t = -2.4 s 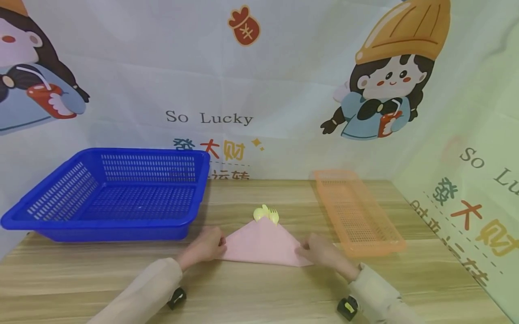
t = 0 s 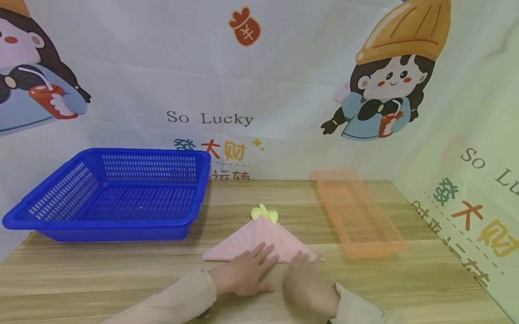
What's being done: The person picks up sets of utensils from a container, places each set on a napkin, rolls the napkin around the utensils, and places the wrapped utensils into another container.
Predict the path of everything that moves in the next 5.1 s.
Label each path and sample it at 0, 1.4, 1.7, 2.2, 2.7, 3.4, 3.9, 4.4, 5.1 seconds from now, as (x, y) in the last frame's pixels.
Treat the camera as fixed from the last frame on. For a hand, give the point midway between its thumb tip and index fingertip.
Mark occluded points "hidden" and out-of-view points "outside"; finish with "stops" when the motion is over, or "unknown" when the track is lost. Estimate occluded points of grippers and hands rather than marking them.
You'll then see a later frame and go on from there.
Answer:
right hand: (283, 263) (311, 263) (312, 264) (286, 255) (265, 252) (259, 257) unknown

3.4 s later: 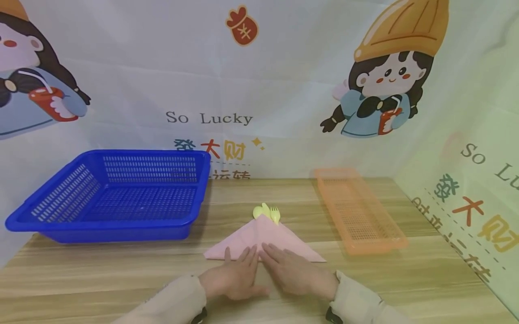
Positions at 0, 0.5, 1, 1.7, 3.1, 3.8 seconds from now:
left hand: (258, 264) (256, 265) (249, 266) (231, 268) (246, 257) (277, 259)

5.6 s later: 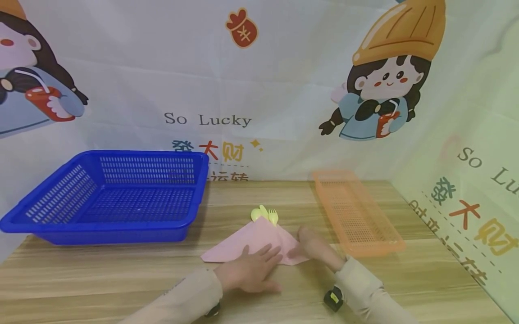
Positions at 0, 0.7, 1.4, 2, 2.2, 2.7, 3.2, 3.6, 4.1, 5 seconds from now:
right hand: (285, 243) (284, 243) (283, 231) (278, 232) (277, 235) (269, 232) (260, 230) (256, 234) (271, 243) (267, 252)

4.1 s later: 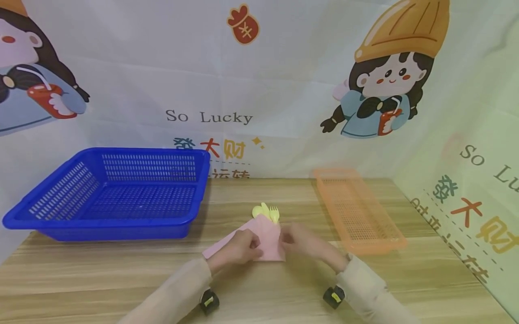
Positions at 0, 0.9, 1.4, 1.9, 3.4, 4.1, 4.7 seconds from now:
left hand: (253, 246) (257, 248) (257, 245) (249, 252) (248, 245) (262, 265) (263, 265)
right hand: (272, 241) (268, 249) (269, 248) (269, 249) (267, 253) (268, 253) (266, 244)

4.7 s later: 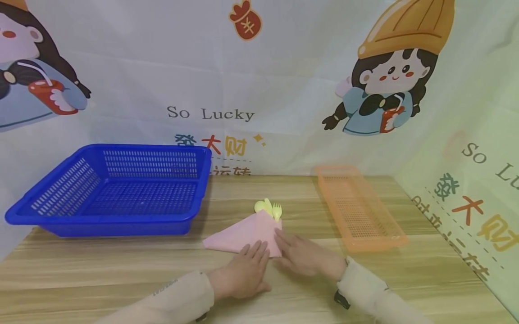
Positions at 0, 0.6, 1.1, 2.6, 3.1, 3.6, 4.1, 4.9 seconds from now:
left hand: (264, 262) (262, 260) (242, 249) (245, 240) (243, 234) (237, 236) (247, 239) (245, 241)
right hand: (267, 241) (267, 253) (263, 252) (256, 247) (252, 247) (255, 244) (255, 244) (252, 238)

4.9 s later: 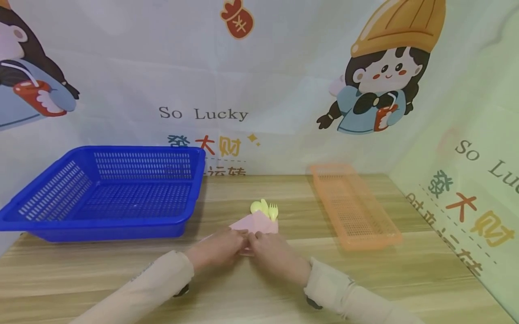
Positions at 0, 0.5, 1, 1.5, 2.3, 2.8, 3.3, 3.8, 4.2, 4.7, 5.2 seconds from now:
pink napkin: (255, 227) (256, 226) (253, 230) (254, 232) (254, 232) (256, 232) (258, 231) (260, 230) (263, 231) (265, 226) (267, 232)
left hand: (241, 242) (245, 243) (249, 247) (247, 255) (234, 249) (240, 242) (240, 242) (243, 240) (243, 226) (260, 228) (260, 229)
right hand: (248, 239) (244, 241) (251, 245) (260, 250) (259, 250) (258, 251) (254, 249) (252, 249) (250, 247) (247, 241) unknown

